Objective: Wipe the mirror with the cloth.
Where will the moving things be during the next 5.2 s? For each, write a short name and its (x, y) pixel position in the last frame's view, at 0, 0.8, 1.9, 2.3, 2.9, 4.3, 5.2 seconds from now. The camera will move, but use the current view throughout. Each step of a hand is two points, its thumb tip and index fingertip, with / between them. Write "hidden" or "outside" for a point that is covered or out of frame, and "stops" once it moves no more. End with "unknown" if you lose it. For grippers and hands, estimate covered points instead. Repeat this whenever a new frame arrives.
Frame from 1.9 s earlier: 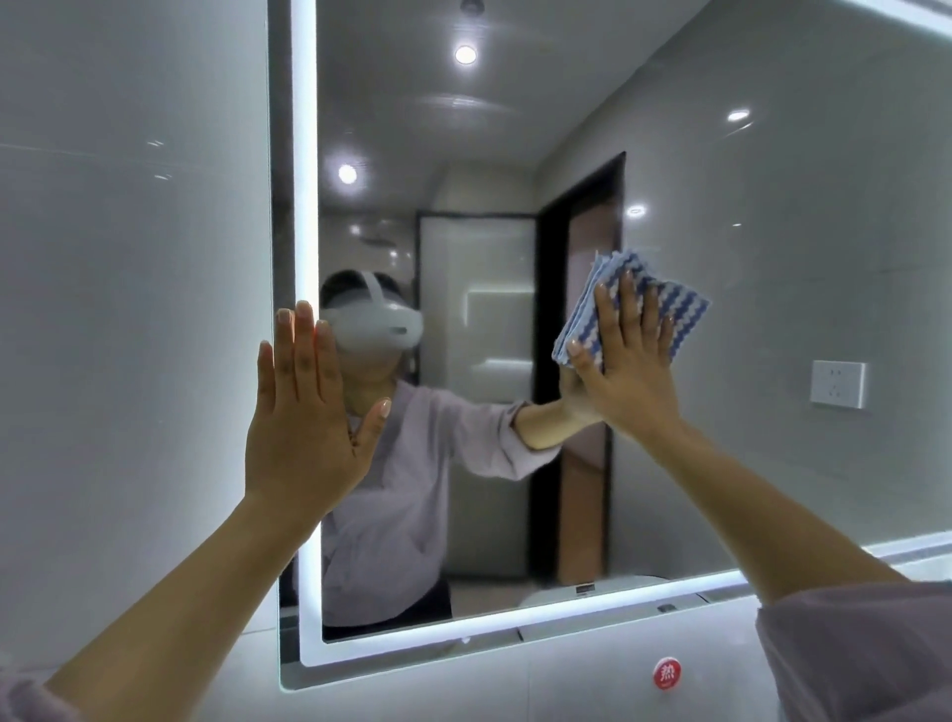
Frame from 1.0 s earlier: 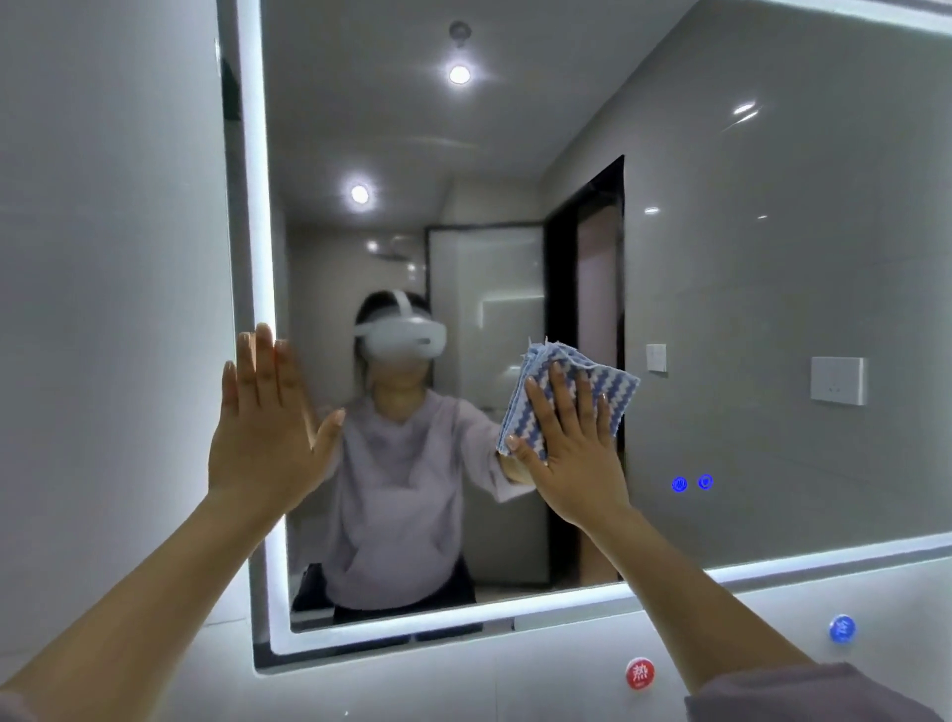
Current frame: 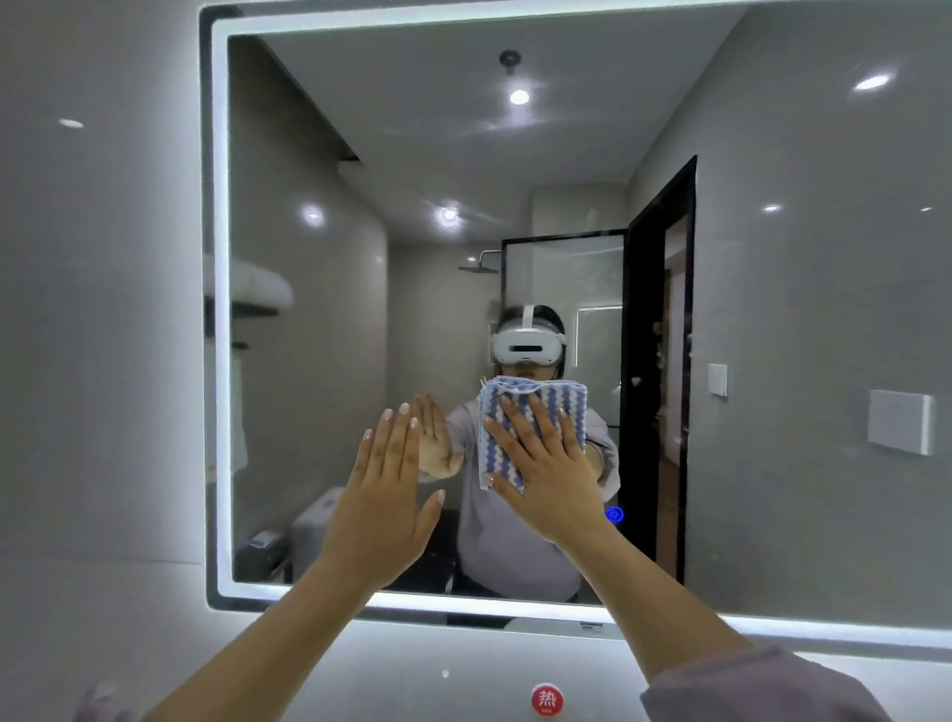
blue and white striped cloth: (531, 432) (599, 429) (722, 447) (657, 433) (556, 382) (731, 383) (566, 326)
left hand: (444, 488)/(411, 416) (484, 461)/(453, 397) (506, 488)/(455, 409) stops
right hand: (493, 470)/(497, 415) (560, 469)/(561, 414) (667, 459)/(698, 421) (599, 458)/(624, 409) (508, 421)/(521, 360) (670, 403)/(718, 353) (511, 356)/(538, 300)

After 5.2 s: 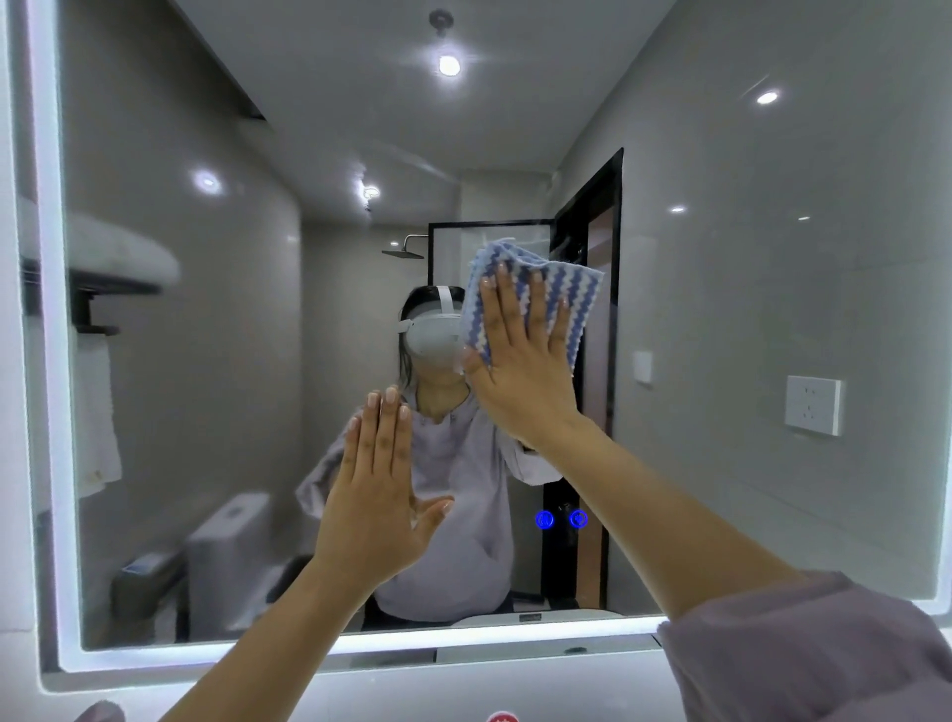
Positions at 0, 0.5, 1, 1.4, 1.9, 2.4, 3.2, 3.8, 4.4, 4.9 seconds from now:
blue and white striped cloth: (530, 305) (455, 302) (584, 276) (686, 296) (654, 302) (489, 270) (450, 233) (650, 233) (580, 224) (333, 245)
right hand: (464, 341)/(497, 274) (405, 343)/(414, 274) (535, 310)/(545, 251) (637, 320)/(658, 268) (595, 328)/(628, 275) (429, 306)/(446, 238) (408, 284)/(412, 217) (594, 250)/(626, 200) (518, 241)/(558, 186) (293, 299)/(282, 231)

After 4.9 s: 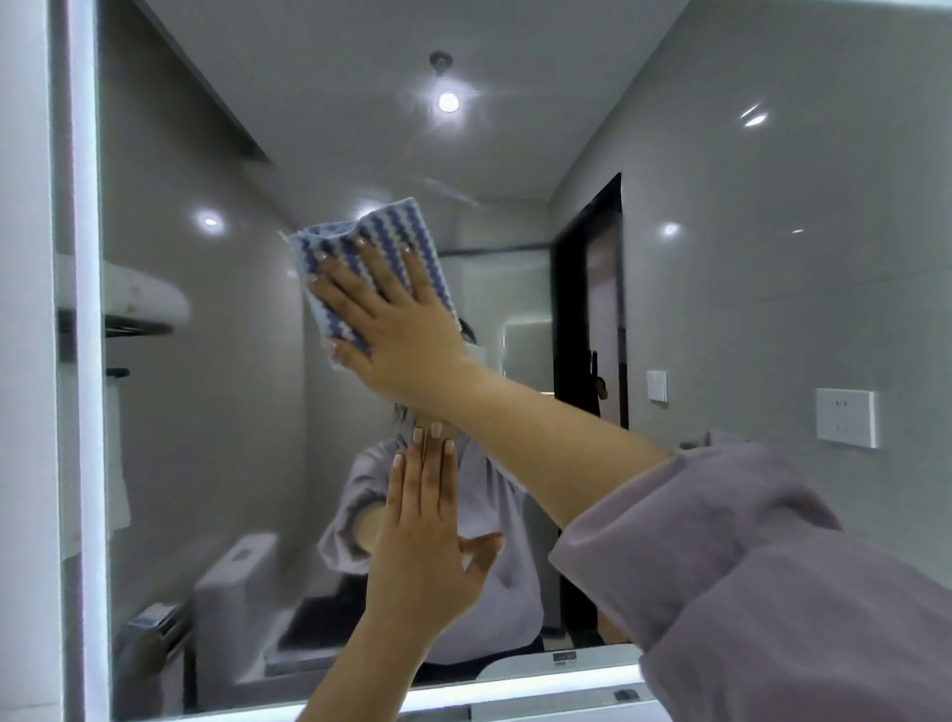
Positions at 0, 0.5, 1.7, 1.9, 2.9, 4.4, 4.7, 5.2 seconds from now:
blue and white striped cloth: (372, 278) (434, 228) (589, 292) (558, 330) (744, 320) (719, 432) (755, 426) (753, 429)
left hand: (497, 528)/(439, 447) (501, 535)/(440, 441) (500, 531)/(439, 444) (500, 533)/(440, 445) (501, 534)/(442, 445) (510, 529)/(437, 448) (573, 537)/(518, 466) (672, 541)/(591, 471)
right hand: (333, 335)/(321, 267) (395, 277)/(391, 210) (529, 330)/(546, 265) (508, 375)/(519, 307) (692, 336)/(726, 291) (685, 466)/(675, 410) (713, 461)/(707, 401) (715, 469)/(708, 407)

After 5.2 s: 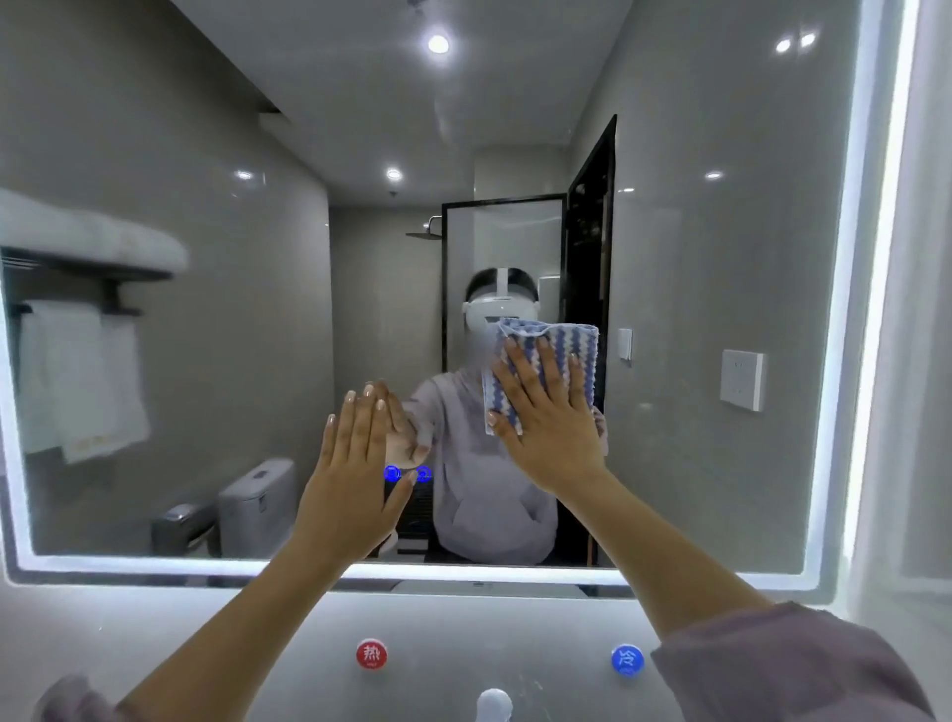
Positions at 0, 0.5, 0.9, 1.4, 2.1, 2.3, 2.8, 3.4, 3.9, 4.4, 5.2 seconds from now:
blue and white striped cloth: (540, 377) (537, 379) (538, 378) (532, 495) (527, 518) (495, 514) (522, 515) (693, 522) (611, 512) (505, 517) (758, 513)
left hand: (416, 462)/(376, 402) (459, 403)/(415, 339) (486, 368)/(442, 302) stops
right hand: (496, 410)/(503, 354) (493, 412)/(502, 354) (490, 411)/(503, 355) (485, 528)/(499, 473) (479, 549)/(492, 496) (453, 551)/(459, 495) (487, 554)/(487, 502) (648, 550)/(657, 499) (560, 545)/(573, 487) (473, 557)/(473, 500) (708, 528)/(739, 484)

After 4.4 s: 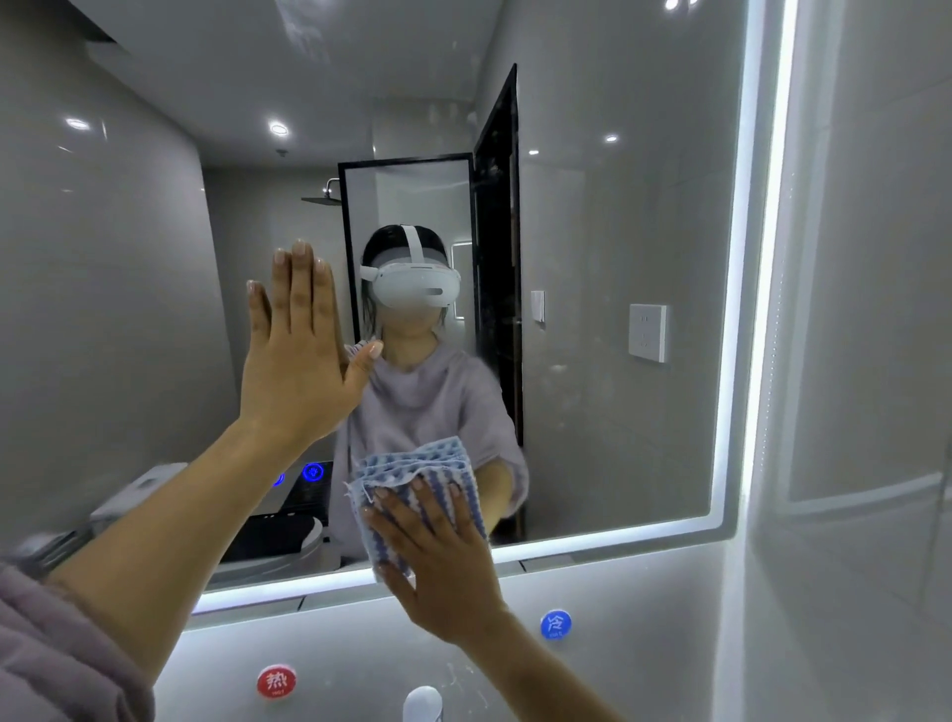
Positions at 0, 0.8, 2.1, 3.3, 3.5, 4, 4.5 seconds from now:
blue and white striped cloth: (418, 505) (670, 464) (489, 488) (721, 417) (718, 419) (596, 383) (476, 379)
right hand: (385, 555)/(378, 492) (625, 485)/(652, 437) (446, 524)/(450, 465) (686, 435)/(698, 403) (677, 427)/(695, 399) (545, 411)/(568, 353) (434, 416)/(432, 355)

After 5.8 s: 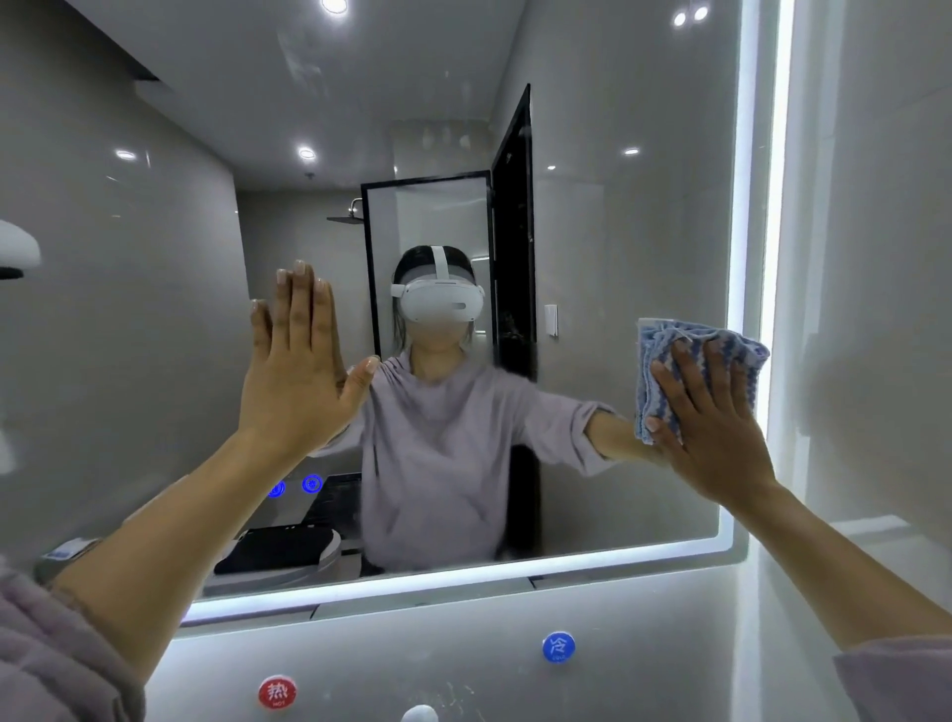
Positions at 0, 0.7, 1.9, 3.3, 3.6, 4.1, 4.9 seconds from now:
blue and white striped cloth: (699, 380) (527, 359) (657, 315) (461, 299) (417, 301) (436, 372) (438, 304)
right hand: (649, 407)/(659, 349) (477, 393)/(487, 330) (608, 345)/(620, 289) (406, 341)/(412, 275) (368, 343)/(368, 274) (395, 408)/(390, 346) (391, 340)/(394, 282)

